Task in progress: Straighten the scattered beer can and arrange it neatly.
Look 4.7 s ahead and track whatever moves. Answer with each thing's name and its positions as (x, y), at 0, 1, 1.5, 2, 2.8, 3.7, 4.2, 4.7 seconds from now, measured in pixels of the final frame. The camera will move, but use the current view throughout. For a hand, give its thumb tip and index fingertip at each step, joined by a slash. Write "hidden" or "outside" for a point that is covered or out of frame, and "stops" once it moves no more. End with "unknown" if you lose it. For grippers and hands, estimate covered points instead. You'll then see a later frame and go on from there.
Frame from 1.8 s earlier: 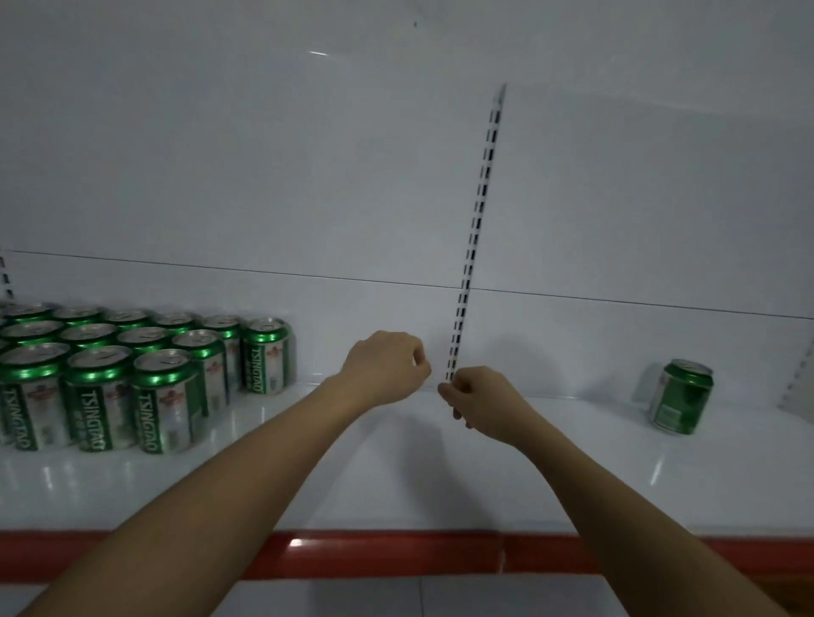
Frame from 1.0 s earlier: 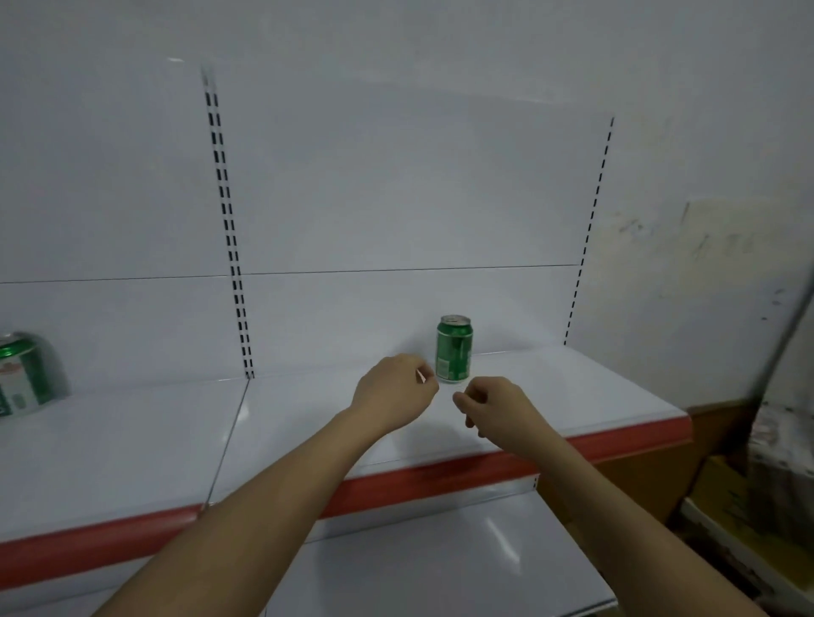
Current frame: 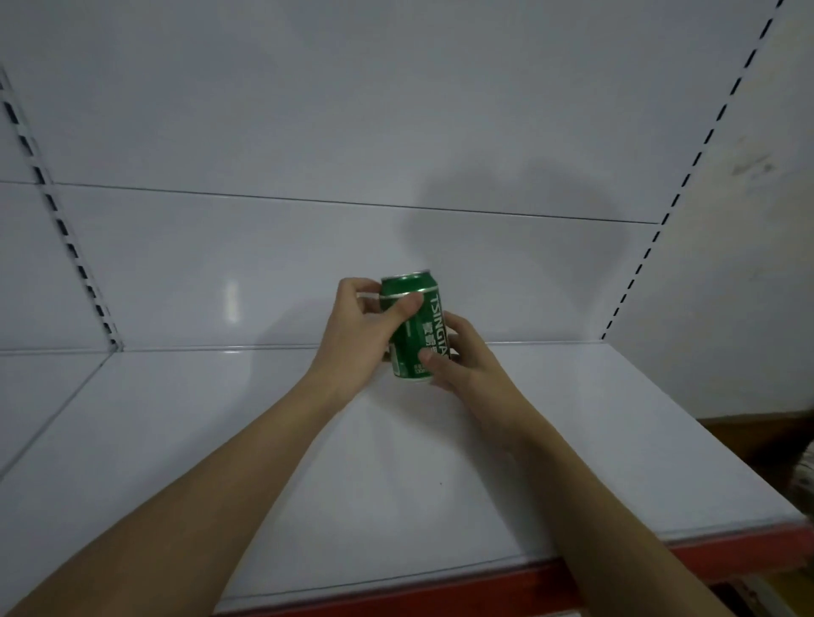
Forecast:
green Tsingtao beer can: (413, 324) (364, 343) (14, 381) outside outside outside outside outside
left hand: (415, 293)/(385, 286) (380, 309)/(358, 274) outside unknown
right hand: (419, 355)/(425, 313) (370, 377)/(380, 321) outside/(65, 383) outside outside outside outside unknown

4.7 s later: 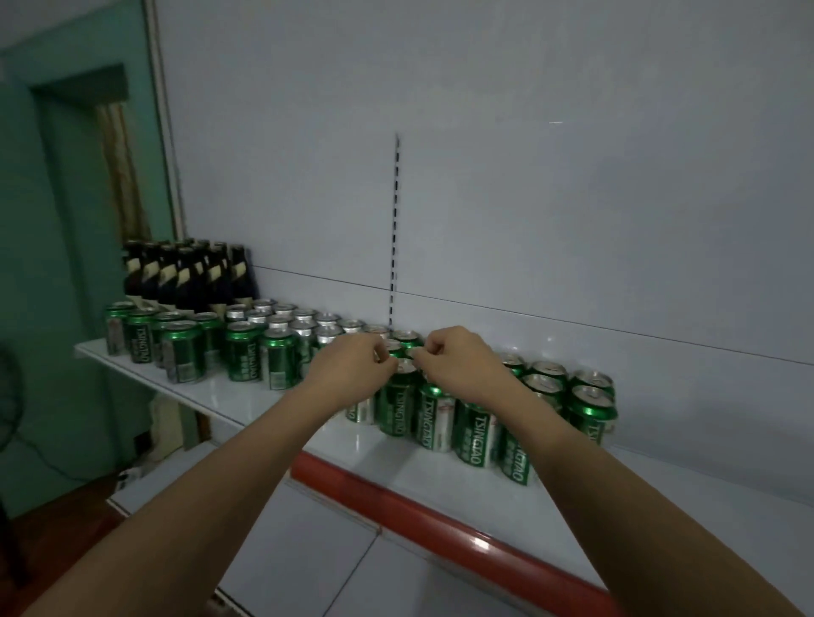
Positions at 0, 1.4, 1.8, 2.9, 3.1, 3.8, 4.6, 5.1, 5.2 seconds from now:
green Tsingtao beer can: (281, 359) (274, 353) (282, 347) (264, 336) (264, 335) (241, 367) (511, 457) (596, 491) (595, 479)
left hand: (396, 355)/(385, 363) (271, 375)/(272, 353) (269, 365)/(272, 340) (262, 315)/(271, 305) (267, 312)/(274, 304) (249, 349)/(274, 318) (542, 443)/(540, 392) (618, 482)/(610, 443) (619, 474)/(611, 439)
right hand: (415, 352)/(428, 371) (269, 369)/(286, 357) (285, 365)/(287, 348) (250, 343)/(272, 332) (260, 352)/(274, 329) (236, 390)/(265, 369) (497, 489)/(537, 451) (574, 521)/(610, 484) (570, 510)/(606, 478)

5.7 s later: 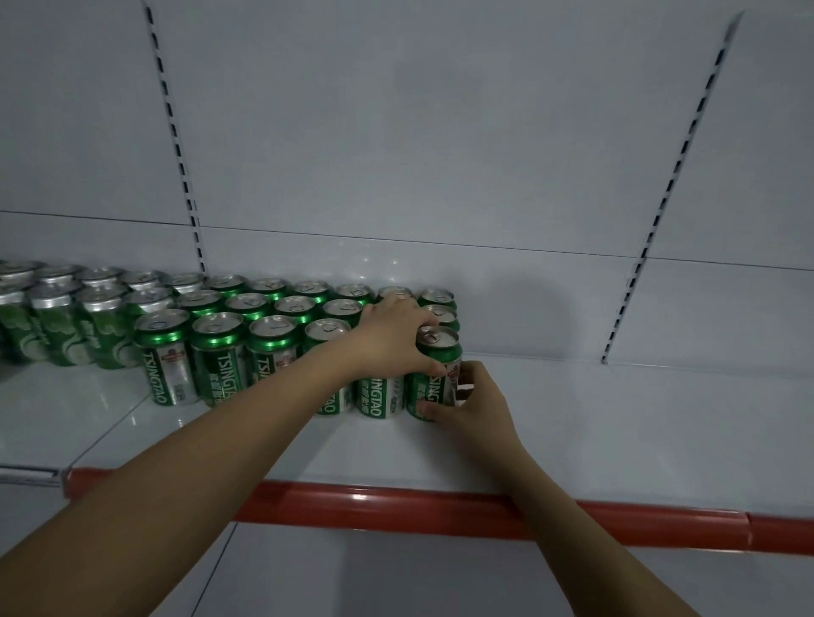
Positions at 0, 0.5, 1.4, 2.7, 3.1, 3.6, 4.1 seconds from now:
left hand: (448, 368)/(437, 320) (454, 371)/(449, 307) (306, 356)/(288, 364) outside outside outside outside
right hand: (417, 405)/(445, 370) (415, 405)/(444, 369) (334, 359)/(355, 398) outside outside outside outside

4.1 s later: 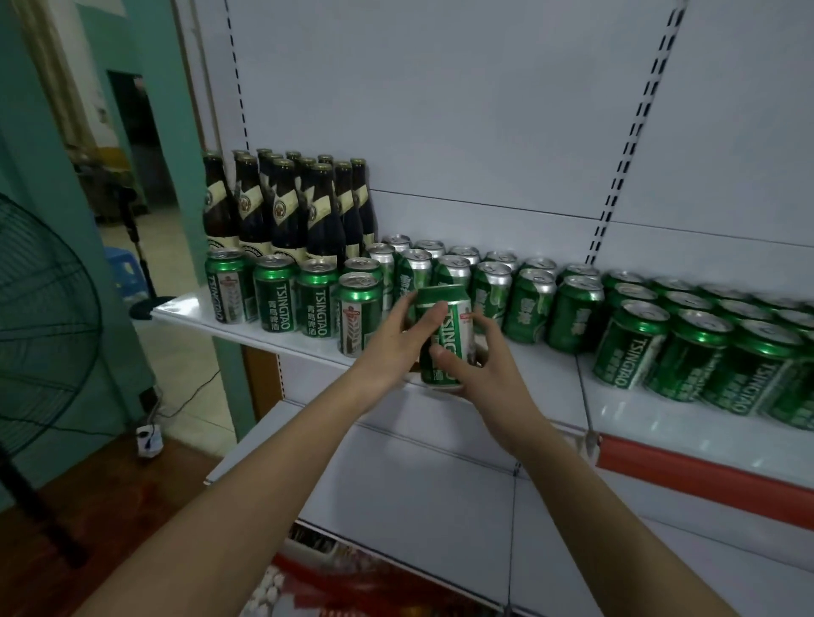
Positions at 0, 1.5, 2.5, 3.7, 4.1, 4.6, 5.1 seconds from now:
green Tsingtao beer can: (445, 335) outside outside outside outside stops
left hand: (451, 293)/(430, 288) outside outside outside outside outside/(796, 328) (520, 343)/(505, 352)
right hand: (432, 348)/(457, 312) outside outside outside outside outside (560, 345)/(569, 363)

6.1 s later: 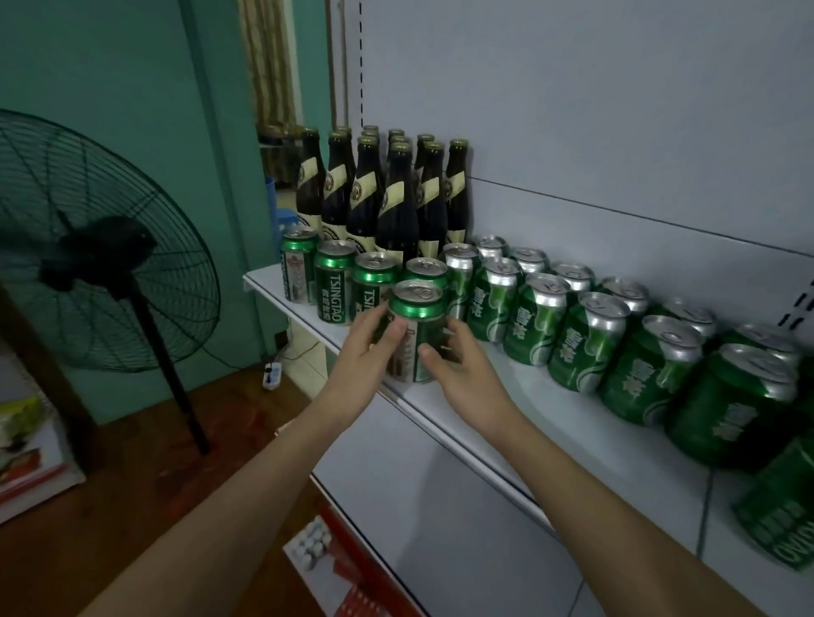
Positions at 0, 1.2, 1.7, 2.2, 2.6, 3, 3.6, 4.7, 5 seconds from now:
green Tsingtao beer can: (415, 331) (463, 302) (488, 309) (658, 554) hidden hidden hidden outside hidden
left hand: (405, 314)/(406, 297) (477, 258)/(480, 237) (532, 282)/(511, 244) outside/(711, 403) unknown
right hand: (418, 346)/(424, 318) (435, 326)/(453, 289) (451, 354)/(467, 323) outside/(650, 512) unknown

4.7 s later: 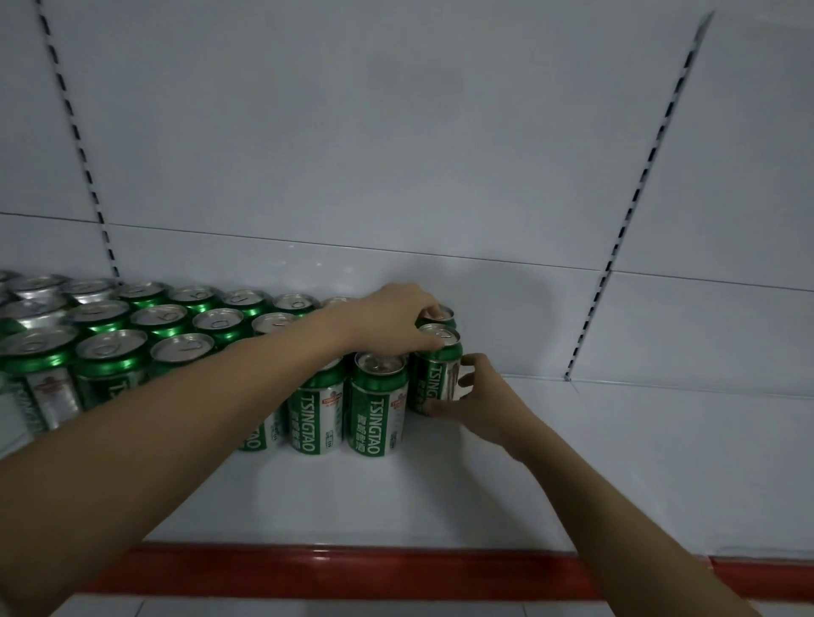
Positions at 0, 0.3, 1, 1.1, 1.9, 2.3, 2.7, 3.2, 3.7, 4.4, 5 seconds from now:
left hand: (445, 342)/(441, 313) (421, 350)/(410, 321) (136, 445)/(114, 463) (41, 466)/(25, 486) outside outside outside outside outside outside outside
right hand: (421, 404)/(456, 361) (462, 363)/(466, 374) (187, 435)/(235, 476) (99, 448)/(156, 487) outside outside outside outside outside outside outside

